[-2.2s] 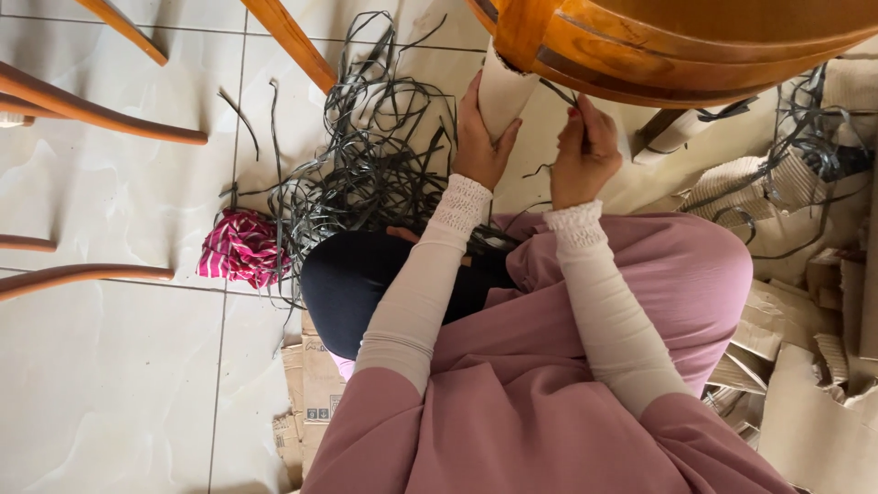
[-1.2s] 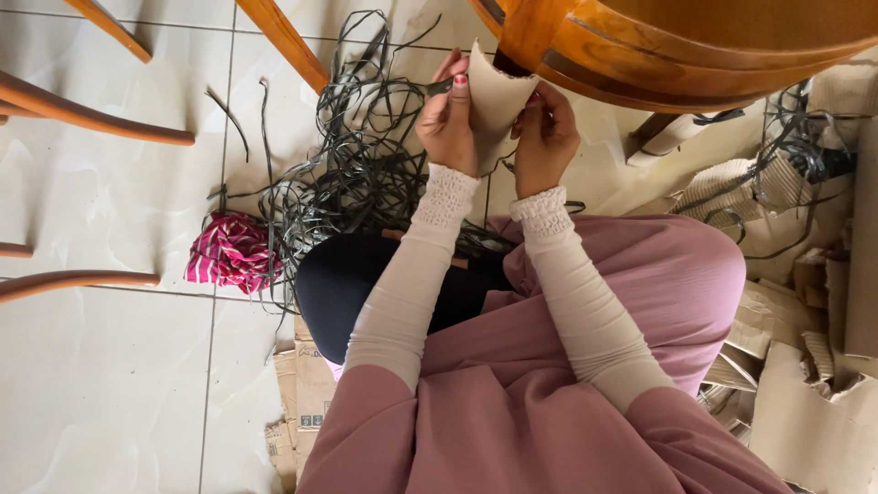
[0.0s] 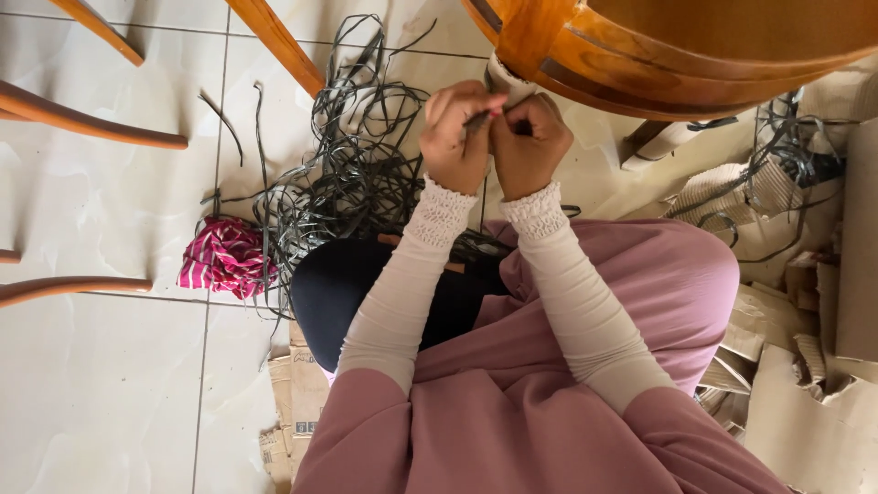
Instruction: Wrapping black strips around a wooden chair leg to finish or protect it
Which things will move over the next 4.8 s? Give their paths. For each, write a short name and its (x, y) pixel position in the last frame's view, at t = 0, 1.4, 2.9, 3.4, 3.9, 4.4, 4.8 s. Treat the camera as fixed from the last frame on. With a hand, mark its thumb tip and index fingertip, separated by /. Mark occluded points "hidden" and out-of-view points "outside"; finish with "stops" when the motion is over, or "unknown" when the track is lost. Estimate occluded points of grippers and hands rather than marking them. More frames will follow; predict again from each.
black plastic strip: (488, 115) (517, 121) (498, 98) (503, 105) (500, 100) (491, 101) (484, 97)
left hand: (492, 104)/(501, 103) (514, 110)/(521, 114) (489, 104)/(471, 64) (502, 114)/(498, 128) (503, 117)/(499, 117) (468, 102)/(468, 112) (473, 76)/(472, 79)
right hand: (502, 101)/(510, 133) (502, 130)/(521, 103) (523, 112)/(511, 101) (524, 124)/(515, 124) (523, 112)/(518, 113) (508, 117)/(522, 125) (505, 127)/(507, 139)

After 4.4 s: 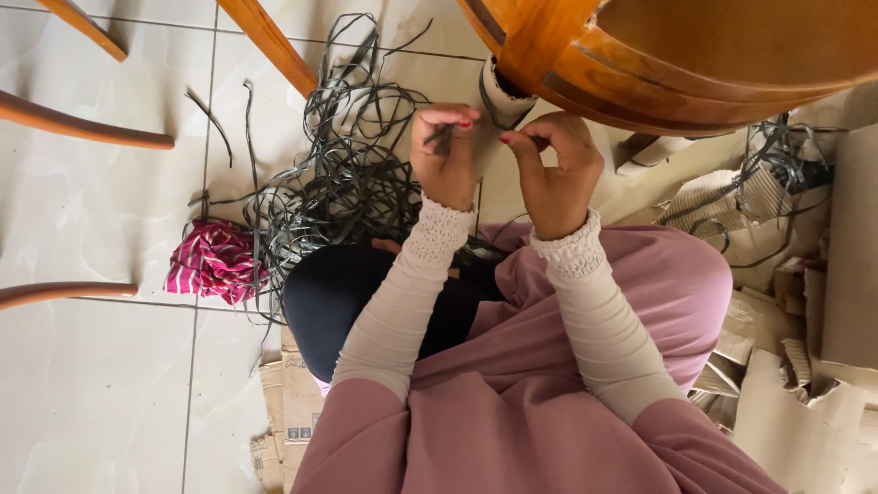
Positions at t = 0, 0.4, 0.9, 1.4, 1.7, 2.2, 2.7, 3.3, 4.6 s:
black plastic strip: (488, 113) (479, 106) (486, 99) (487, 114) (522, 106) (504, 114) (505, 109) (506, 97) (498, 99)
left hand: (465, 113)/(465, 123) (470, 86)/(470, 89) (470, 86)/(446, 64) (495, 105)/(496, 110) (528, 115)/(519, 106) (510, 129)/(515, 133) (513, 118)/(514, 121) (510, 109)/(509, 117) (495, 117)/(486, 112)
right hand: (506, 128)/(520, 137) (504, 141)/(505, 151) (527, 131)/(532, 139) (520, 128)/(529, 143) (512, 145)/(523, 164) (501, 119)/(518, 126) (536, 121)/(524, 124) (521, 122)/(518, 124) (523, 126)/(508, 130)

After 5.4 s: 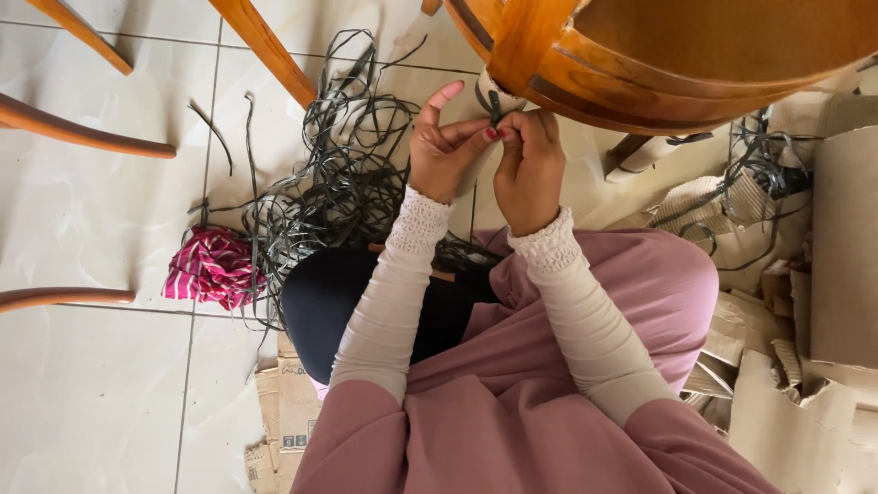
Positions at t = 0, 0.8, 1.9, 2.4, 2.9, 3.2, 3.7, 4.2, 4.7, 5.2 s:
black plastic strip: hidden hidden (532, 217) (503, 230) (494, 203) (493, 190) (553, 165) (536, 136) (522, 140) (507, 149)
left hand: (493, 134)/(461, 87) (486, 131)/(446, 119) (471, 224)/(475, 206) (483, 256)/(478, 246) (481, 222)/(470, 199) (481, 185)/(482, 200) (467, 179)/(467, 173) (436, 132)/(421, 127) (431, 124)/(443, 116) (421, 173)/(434, 170)
right hand: (514, 127)/(504, 133) (505, 121)/(509, 116) (561, 227)/(560, 214) (521, 235)/(515, 219) (514, 212)/(510, 208) (515, 203)/(511, 195) (591, 174)/(587, 171) (545, 135)/(538, 130) (516, 129)/(510, 133) (518, 160)/(514, 149)

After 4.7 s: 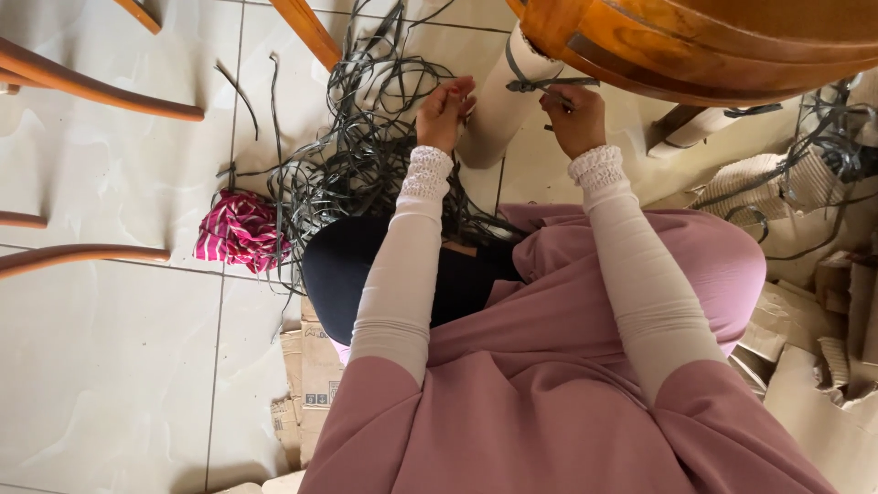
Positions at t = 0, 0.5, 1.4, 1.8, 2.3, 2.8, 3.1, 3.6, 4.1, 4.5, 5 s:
black plastic strip: (551, 110) (534, 119) (520, 136) (521, 131) (515, 131) (513, 128) (513, 127) (492, 130) (483, 133) (479, 130) (481, 125)
left hand: (454, 90)/(468, 81) (441, 144)/(455, 140) (500, 143)/(506, 146) (513, 134)/(518, 129) (502, 133)/(515, 134) (504, 135)/(508, 136) (503, 131)/(503, 133) (483, 122)/(474, 120) (487, 148)/(472, 109) (497, 144)/(483, 85) (478, 137)/(463, 77)
right hand: (546, 97)/(540, 101) (545, 131)/(542, 119) (530, 138)/(531, 139) (524, 144)/(523, 145) (518, 141)/(516, 144) (510, 133)/(515, 132) (513, 129)/(513, 133) (503, 130)/(496, 133) stops

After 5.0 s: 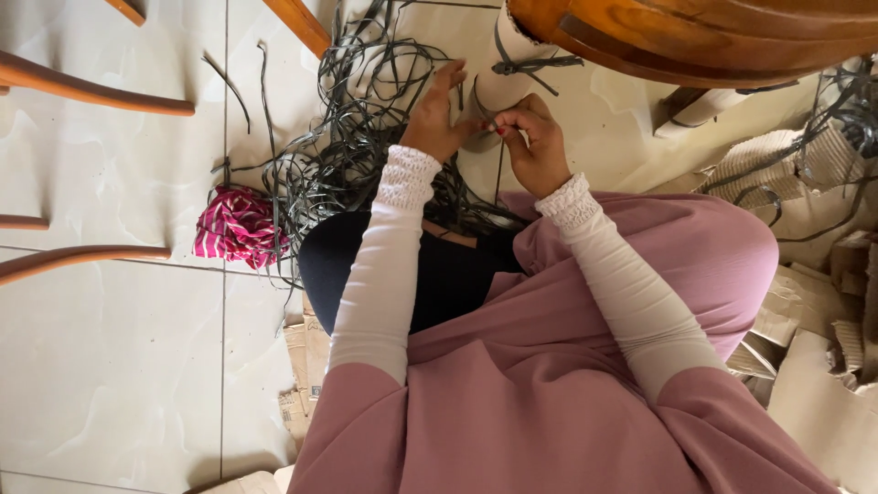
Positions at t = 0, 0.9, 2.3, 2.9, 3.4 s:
black plastic strip: (483, 113) (490, 114) (516, 112) (513, 109) (507, 116)
left hand: (481, 124)/(462, 61) (476, 124)/(488, 120) (501, 133)/(503, 137) (508, 117)/(507, 113) (494, 117)/(502, 116)
right hand: (503, 122)/(494, 127) (520, 113)/(528, 128) (524, 102)/(536, 122) (527, 111)/(521, 110) (517, 114)/(511, 120)

